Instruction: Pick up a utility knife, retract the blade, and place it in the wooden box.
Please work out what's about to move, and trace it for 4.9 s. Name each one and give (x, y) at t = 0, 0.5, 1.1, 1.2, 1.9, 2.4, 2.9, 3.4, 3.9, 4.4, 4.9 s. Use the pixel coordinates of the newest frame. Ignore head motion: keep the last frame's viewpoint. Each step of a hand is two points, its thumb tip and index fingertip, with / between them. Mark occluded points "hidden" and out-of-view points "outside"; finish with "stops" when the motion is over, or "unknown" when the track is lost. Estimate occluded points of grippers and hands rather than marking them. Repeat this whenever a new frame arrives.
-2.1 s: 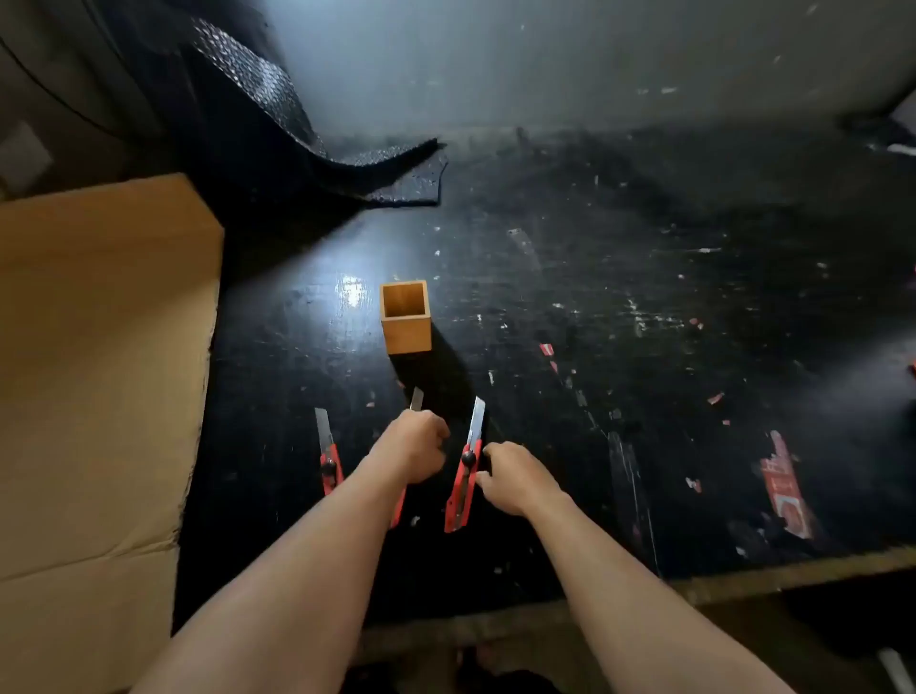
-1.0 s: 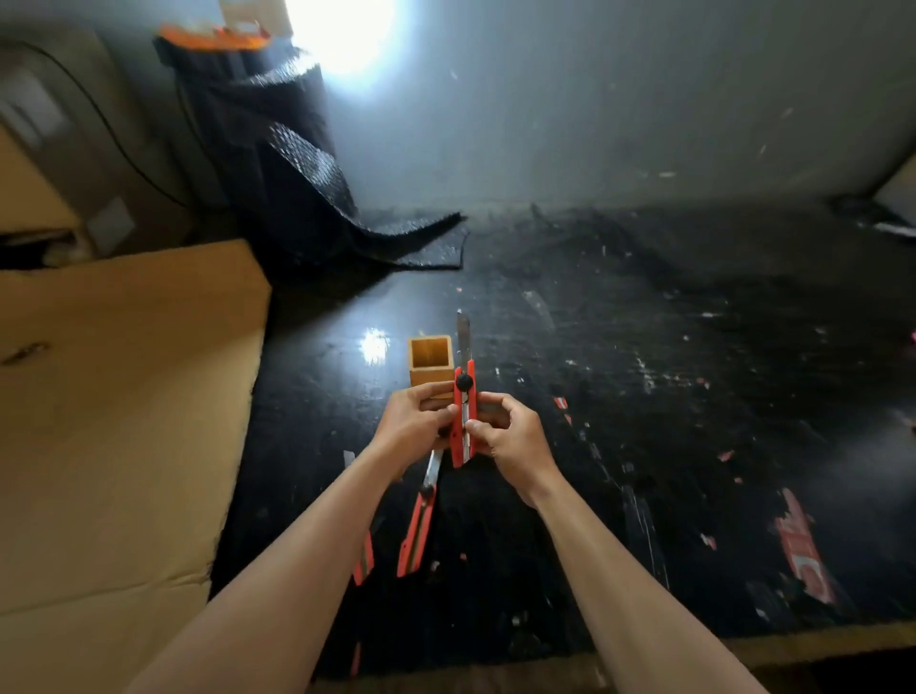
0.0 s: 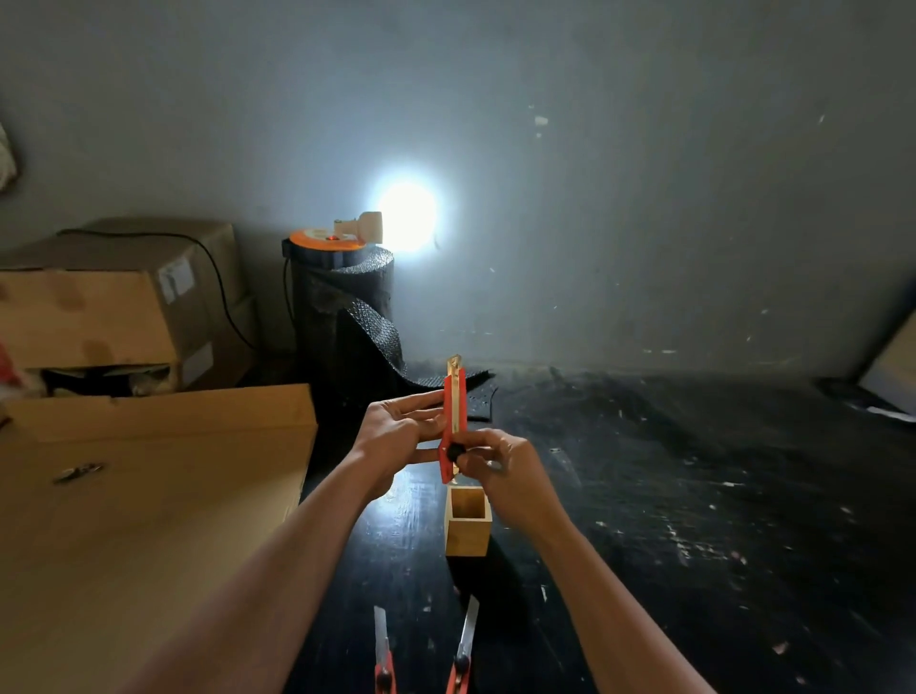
red utility knife: (454, 421) (464, 404) (464, 397) (464, 397) (463, 406) (474, 430) (472, 453) (473, 489) (477, 491) stops
left hand: (446, 420)/(453, 400) (454, 408)/(463, 381) (454, 396)/(457, 373) (453, 398)/(458, 375) (452, 409)/(462, 386) (463, 439)/(473, 415) (459, 486)/(444, 463) (472, 514)/(448, 481) (464, 512)/(450, 483) (450, 569)/(450, 548) outside/(457, 691)
right hand: (461, 454)/(452, 439) (450, 444)/(466, 421) (462, 432)/(459, 414) (459, 435)/(459, 420) (457, 446)/(455, 432) (476, 403)/(481, 394) (476, 438)/(476, 431) (479, 479)/(474, 476) (489, 479)/(488, 464) (487, 552)/(490, 540) outside

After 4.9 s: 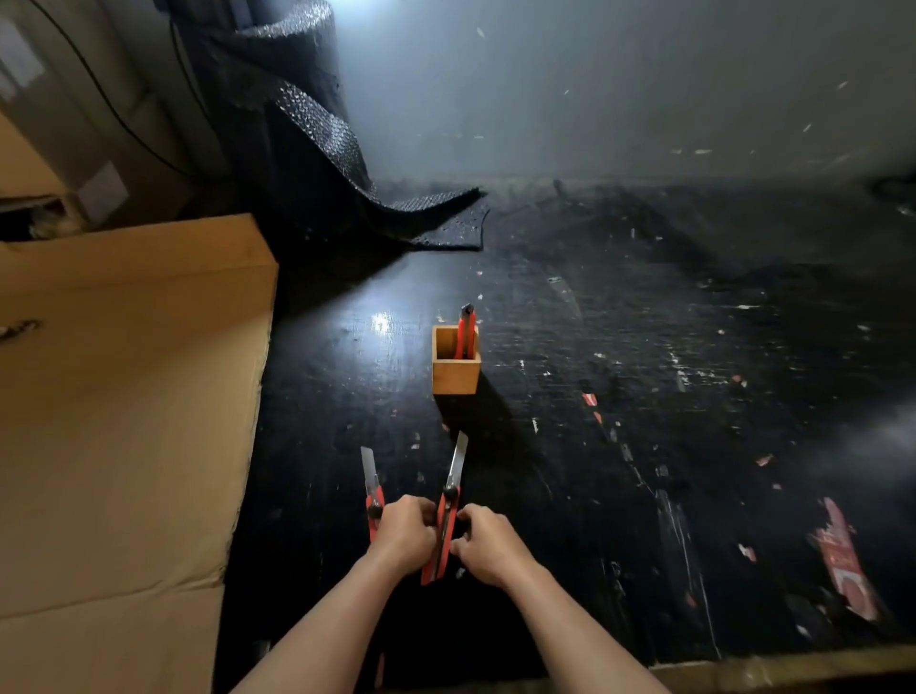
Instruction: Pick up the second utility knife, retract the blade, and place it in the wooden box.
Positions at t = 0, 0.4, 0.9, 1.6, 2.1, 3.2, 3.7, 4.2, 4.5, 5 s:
red utility knife: (442, 527) (452, 520) (463, 373) (455, 271) (462, 247) (474, 209) (463, 201) (463, 176) (459, 176) (469, 170)
left hand: (436, 529)/(446, 515) (444, 528)/(449, 504) (450, 385)/(459, 359) (436, 288)/(460, 249) (445, 253)/(468, 217) (454, 213)/(471, 178) (439, 203)/(458, 164) (444, 190)/(463, 152) (442, 188)/(464, 145) (448, 182)/(462, 145)
right hand: (452, 542)/(452, 526) (460, 537)/(456, 512) (479, 397)/(472, 363) (466, 209)/(461, 188) (476, 184)/(461, 153) (478, 161)/(479, 131) (478, 197)/(457, 171) (469, 232)/(456, 207) (463, 234)/(453, 210) (453, 230)/(461, 205)

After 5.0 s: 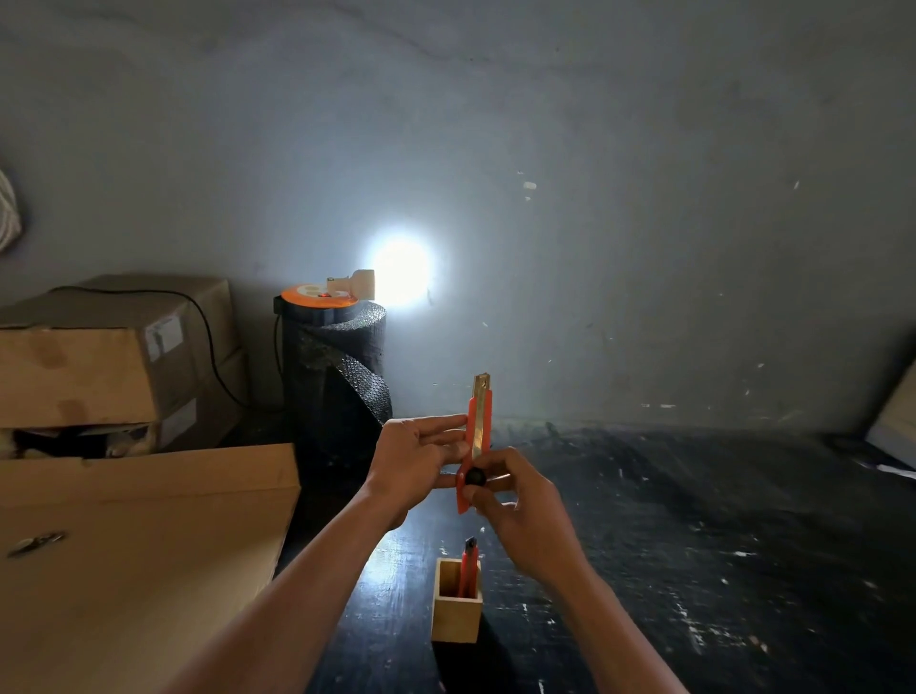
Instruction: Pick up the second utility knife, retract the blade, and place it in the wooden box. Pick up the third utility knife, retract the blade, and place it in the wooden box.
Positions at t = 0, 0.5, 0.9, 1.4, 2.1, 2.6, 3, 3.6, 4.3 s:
red utility knife: (477, 442) (474, 450) (473, 449) (467, 465) (468, 519) (450, 546) (448, 554) (455, 577) (459, 574)
left hand: (462, 449)/(472, 425) (461, 457)/(470, 430) (461, 453)/(472, 426) (456, 476)/(465, 447) (447, 530)/(439, 516) (461, 598)/(441, 553) (460, 593)/(451, 553) (417, 615)/(409, 589) outside
right hand: (464, 483)/(471, 468) (468, 484)/(473, 467) (467, 483)/(471, 465) (464, 503)/(469, 491) (472, 505)/(472, 492) (448, 526)/(454, 523) (450, 528)/(455, 522) (454, 557)/(454, 551) outside

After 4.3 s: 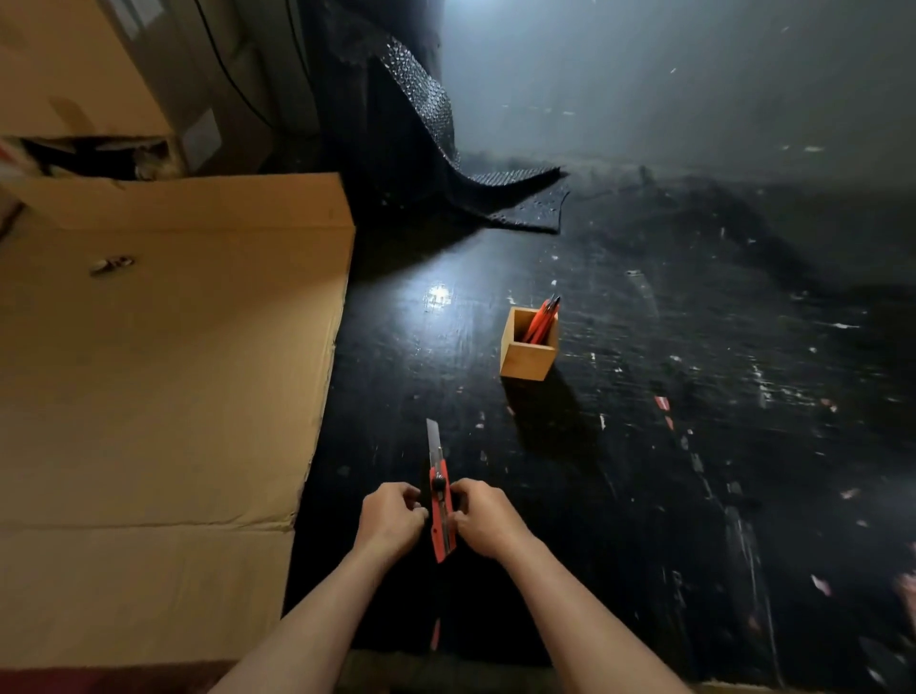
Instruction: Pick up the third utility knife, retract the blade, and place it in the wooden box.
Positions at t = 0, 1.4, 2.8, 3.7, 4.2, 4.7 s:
red utility knife: (441, 504) (589, 261) (596, 178) (631, 152) (606, 166) (590, 226)
left hand: (424, 509)/(420, 491) (561, 275)/(581, 241) (568, 207)/(581, 172) (596, 188)/(624, 144) (581, 199)/(597, 159) (566, 257)/(580, 225)
right hand: (450, 514)/(445, 490) (596, 227)/(602, 184) (583, 240)/(576, 205) (605, 213)/(632, 175) (595, 228)/(612, 199) (597, 194)/(612, 160)

